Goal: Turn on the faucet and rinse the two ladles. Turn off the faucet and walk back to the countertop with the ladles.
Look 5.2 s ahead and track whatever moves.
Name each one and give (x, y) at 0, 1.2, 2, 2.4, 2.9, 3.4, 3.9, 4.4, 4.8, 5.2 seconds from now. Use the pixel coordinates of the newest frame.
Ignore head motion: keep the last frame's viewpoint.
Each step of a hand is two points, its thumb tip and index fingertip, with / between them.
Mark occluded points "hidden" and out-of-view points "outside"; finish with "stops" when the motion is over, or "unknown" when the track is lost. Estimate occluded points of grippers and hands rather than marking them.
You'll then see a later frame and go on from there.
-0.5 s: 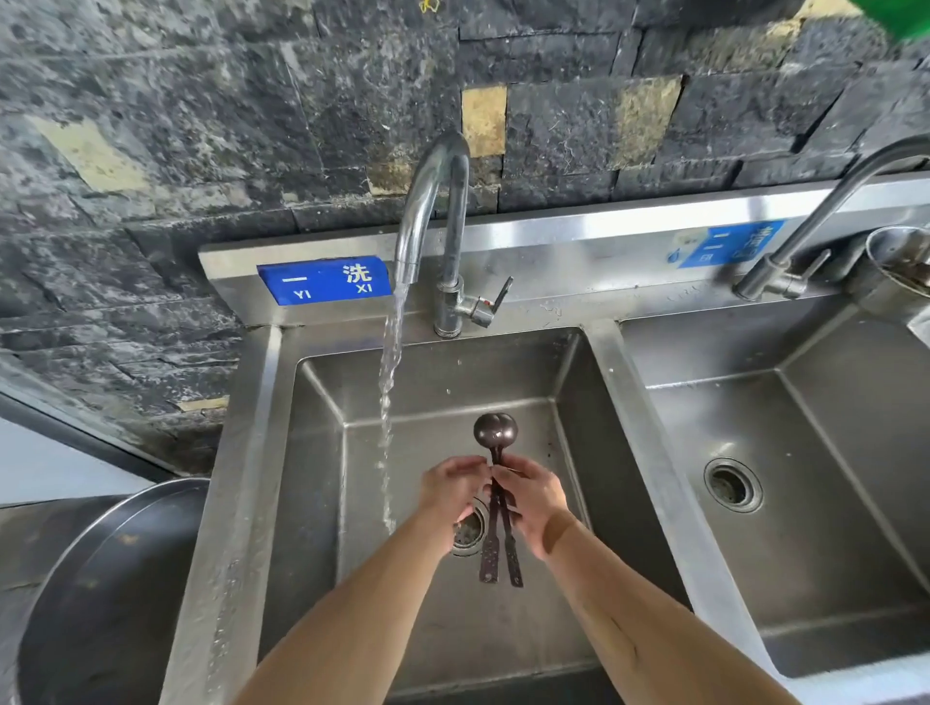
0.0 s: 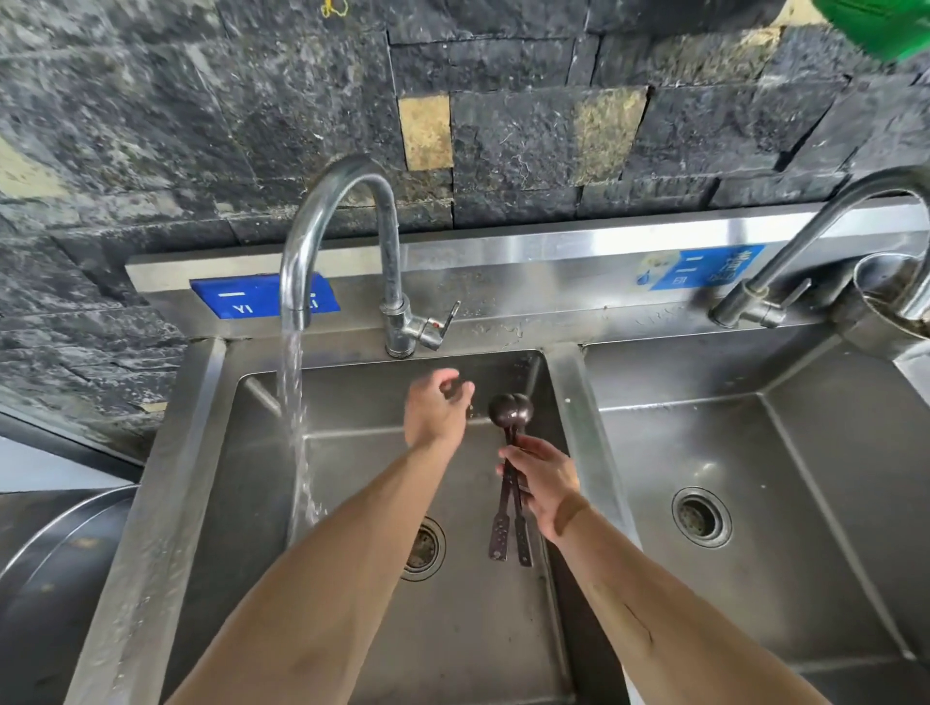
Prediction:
dark brown ladle with perforated handle: (517, 487) (525, 441) (543, 447) (545, 445) (506, 521) (573, 626) outside outside hidden hidden
dark brown ladle with perforated handle: (506, 477) (516, 431) (536, 433) (547, 456) (537, 530) (643, 693) outside hidden hidden hidden
chrome faucet lever handle: (446, 321) (435, 304) (441, 317) (441, 317) (441, 317) (441, 317) hidden hidden hidden hidden
left hand: (468, 377)/(455, 369) (442, 299)/(434, 313) (470, 354)/(462, 366) (548, 423)/(543, 422) (524, 476)/(525, 469) (616, 616)/(619, 608) outside outside unknown
right hand: (501, 450)/(505, 439) (512, 410)/(515, 399) (534, 408)/(537, 397) (538, 433)/(547, 420) (531, 503)/(543, 490) (636, 666)/(670, 643) outside unknown

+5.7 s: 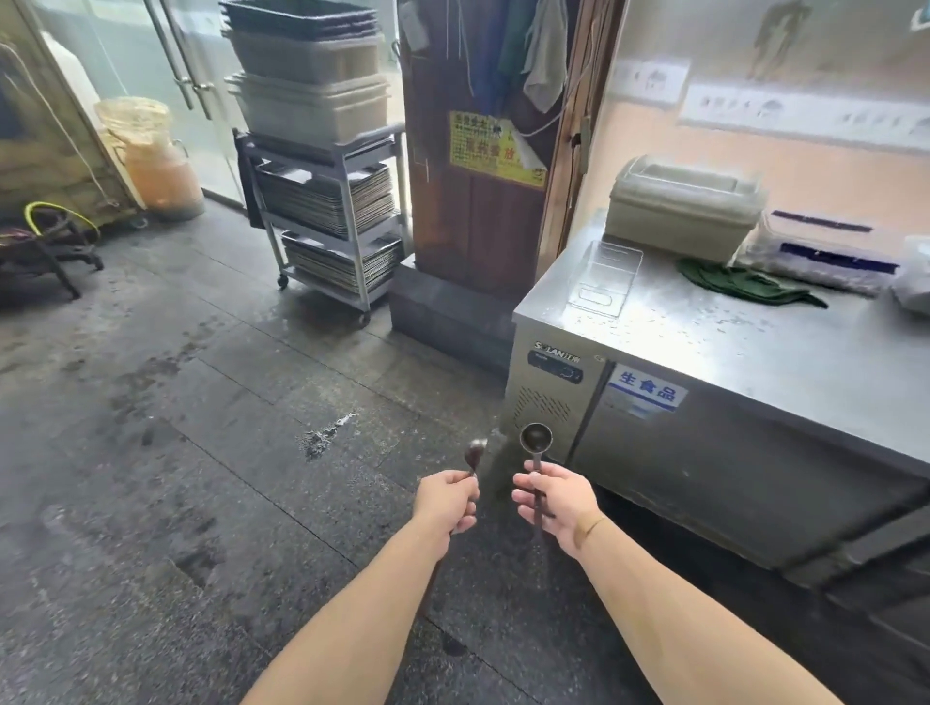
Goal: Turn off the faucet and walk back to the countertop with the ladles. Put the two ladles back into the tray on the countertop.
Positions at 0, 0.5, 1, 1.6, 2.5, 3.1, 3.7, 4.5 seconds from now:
dark brown ladle with perforated handle: (462, 491) (490, 441) (546, 379) (588, 328) (586, 258) (594, 251) (603, 266) (596, 280)
dark brown ladle with perforated handle: (538, 499) (553, 457) (590, 385) (625, 331) (612, 257) (618, 256) (614, 276) (608, 287)
left hand: (472, 484)/(476, 481) (504, 425)/(504, 424) (555, 362)/(559, 357) (594, 309)/(599, 306) (585, 250)/(593, 244) (592, 248)/(599, 239) (605, 259)/(610, 260) (598, 264)/(597, 275)
right hand: (530, 478)/(524, 468) (553, 432)/(546, 424) (593, 367)/(587, 359) (628, 315)/(627, 311) (613, 251)/(615, 242) (620, 248)/(623, 242) (621, 264)/(618, 265) (621, 272)/(611, 282)

